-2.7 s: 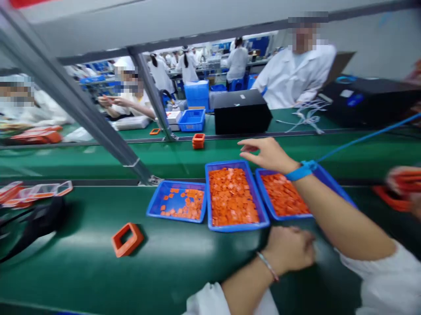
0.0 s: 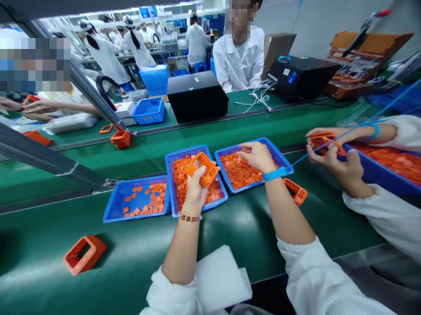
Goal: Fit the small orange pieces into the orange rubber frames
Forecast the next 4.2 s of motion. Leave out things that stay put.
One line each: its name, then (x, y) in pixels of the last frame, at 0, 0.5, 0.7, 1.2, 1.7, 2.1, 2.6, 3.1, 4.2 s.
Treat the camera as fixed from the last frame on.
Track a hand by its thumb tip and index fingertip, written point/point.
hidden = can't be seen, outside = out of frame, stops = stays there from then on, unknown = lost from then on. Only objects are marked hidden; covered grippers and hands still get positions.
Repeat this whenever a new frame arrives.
stack of orange rubber frames: (203, 169) (194, 166) (190, 166) (184, 166) (182, 167) (195, 169) (187, 167) (181, 170) (185, 176)
small orange button piece: hidden hidden hidden hidden (238, 158) (205, 168) (195, 172) hidden hidden
left hand: (208, 166)/(206, 164) (191, 159)/(196, 164) (188, 159)/(191, 167) (183, 159)/(191, 160) (180, 159)/(189, 160) (191, 158)/(198, 163) (183, 157)/(190, 157) (173, 157)/(183, 155) (170, 160)/(196, 154)
right hand: (237, 157)/(236, 149) (243, 159)/(246, 158) (244, 162)/(246, 160) (245, 162)/(244, 161) (238, 158)/(239, 158) (211, 167)/(202, 170) (203, 175)/(193, 174) (194, 187)/(185, 180) (194, 202)/(197, 173)

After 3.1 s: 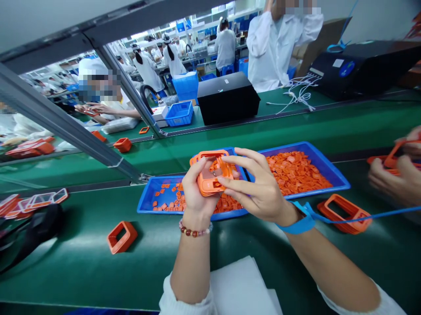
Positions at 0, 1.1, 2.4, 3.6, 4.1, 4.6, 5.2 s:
stack of orange rubber frames: (212, 171) (218, 178) (222, 181) (199, 169) (207, 169) (211, 169) (201, 168)
left hand: (205, 157)/(215, 155) (204, 160)/(230, 155) (217, 174)/(230, 152) (191, 160)/(200, 156) (201, 159)/(209, 155) (205, 159)/(213, 154) (195, 159)/(203, 156)
right hand: (225, 191)/(216, 183) (228, 208)/(232, 176) (232, 188)/(223, 178) (221, 207)/(218, 206) (220, 209)/(220, 205) (221, 206)/(217, 202) (222, 204)/(219, 203)

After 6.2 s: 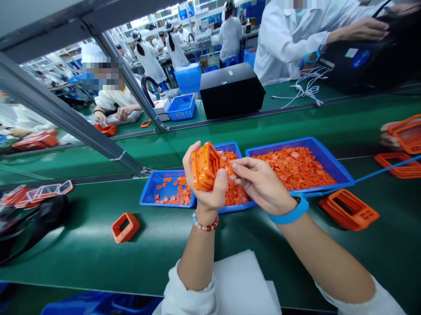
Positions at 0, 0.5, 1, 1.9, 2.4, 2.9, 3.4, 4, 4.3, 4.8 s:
stack of orange rubber frames: (206, 166) (204, 168) (205, 170) (209, 167) (206, 169) (206, 169) (203, 175) (204, 176) stops
small orange button piece: (231, 165) (222, 173) hidden hidden hidden hidden hidden hidden hidden hidden
left hand: (223, 170)/(199, 145) (216, 179)/(206, 150) unknown
right hand: (231, 166)/(230, 167) (220, 171)/(227, 185) (218, 175)/(218, 188) (212, 197)/(231, 217) (212, 198)/(232, 219) (212, 199)/(231, 220) (211, 207)/(232, 225) (211, 210)/(235, 224) (210, 210)/(236, 224) (216, 200)/(227, 224)

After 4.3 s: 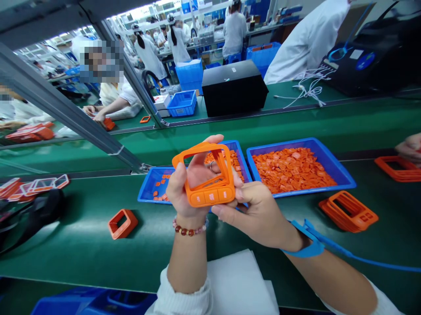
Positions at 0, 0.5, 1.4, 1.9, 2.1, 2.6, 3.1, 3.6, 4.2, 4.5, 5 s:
stack of orange rubber frames: (207, 174) (210, 175) (210, 174) (210, 165) (214, 164) (207, 159) (212, 166) (198, 161) (199, 162) (201, 162) (213, 165)
small orange button piece: hidden hidden hidden hidden hidden hidden hidden hidden hidden (229, 161) (221, 174)
left hand: (182, 160)/(220, 138) (192, 162)/(216, 137) (184, 156)/(213, 136) (196, 150)/(213, 135) (201, 146)/(215, 134) (188, 144)/(209, 142) (193, 147)/(205, 145) (184, 145)/(190, 144) (188, 148)/(193, 145) (195, 149)/(195, 147) (214, 150)/(214, 148)
right hand: (212, 209)/(239, 224) (219, 198)/(229, 224) (218, 213)/(241, 226) (224, 193)/(222, 186) (228, 183)/(221, 168) (241, 215)/(235, 206) (228, 185)/(231, 181) (228, 181)/(227, 183) (227, 181)/(225, 185) (234, 163)/(225, 162) (225, 174)/(221, 178)

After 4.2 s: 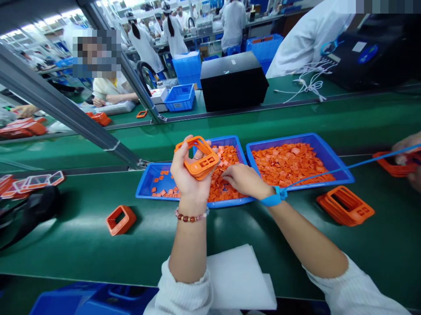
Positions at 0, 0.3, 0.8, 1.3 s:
stack of orange rubber frames: (198, 157) (200, 158) (213, 160) (213, 161)
small orange button piece: hidden (228, 156) (221, 169) hidden
left hand: (186, 142)/(191, 139) (194, 143)/(194, 142) (214, 145)/(213, 143) (207, 144)/(212, 147)
right hand: (226, 176)/(224, 181) (234, 158)/(225, 158) (225, 170)/(220, 174) (219, 175)/(214, 175)

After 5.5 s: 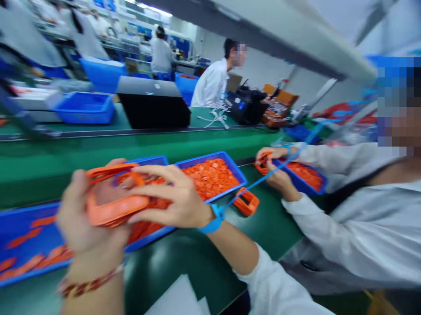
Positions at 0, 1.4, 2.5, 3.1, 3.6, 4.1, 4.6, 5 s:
stack of orange rubber frames: (117, 194) (105, 203) (94, 214) (90, 220) (81, 228) (83, 228) (90, 213) (91, 213)
left hand: (84, 168)/(119, 165) (59, 183)/(104, 167) (21, 202)/(102, 169) outside/(100, 154) outside/(93, 175) outside/(101, 173) (7, 217)/(85, 163) (4, 217)/(85, 158)
right hand: (126, 216)/(129, 193) (141, 213)/(105, 246) (135, 227)/(118, 255) (134, 234)/(118, 262) (128, 241)/(116, 263) (130, 240)/(118, 265) (138, 217)/(119, 242) (138, 218)/(123, 239)

